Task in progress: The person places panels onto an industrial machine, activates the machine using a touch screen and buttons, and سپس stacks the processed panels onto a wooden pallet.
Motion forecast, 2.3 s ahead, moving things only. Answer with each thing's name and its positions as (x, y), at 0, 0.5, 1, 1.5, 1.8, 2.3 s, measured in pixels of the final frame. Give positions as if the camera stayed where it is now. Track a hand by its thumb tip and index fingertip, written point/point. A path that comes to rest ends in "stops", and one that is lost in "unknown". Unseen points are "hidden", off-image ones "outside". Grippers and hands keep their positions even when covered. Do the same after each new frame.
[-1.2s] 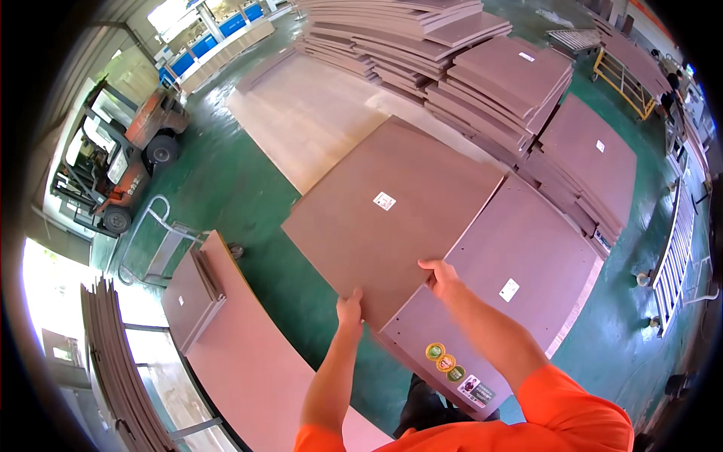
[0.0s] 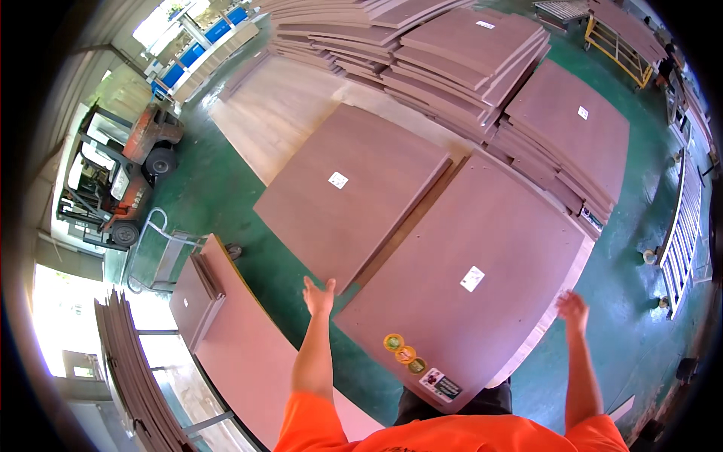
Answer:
brown panel with white label and drilled holes: (574, 121) (597, 122) (633, 226) (641, 365) (641, 443) hidden
left hand: (333, 284)/(306, 278) (459, 360)/(430, 332) (454, 351)/(423, 325) (575, 287)/(564, 289) (637, 362)/(627, 359) (638, 443)/(635, 434)
right hand: (568, 297)/(567, 291) (600, 186)/(600, 198) (615, 293)/(606, 287) (618, 434)/(623, 420) outside unknown

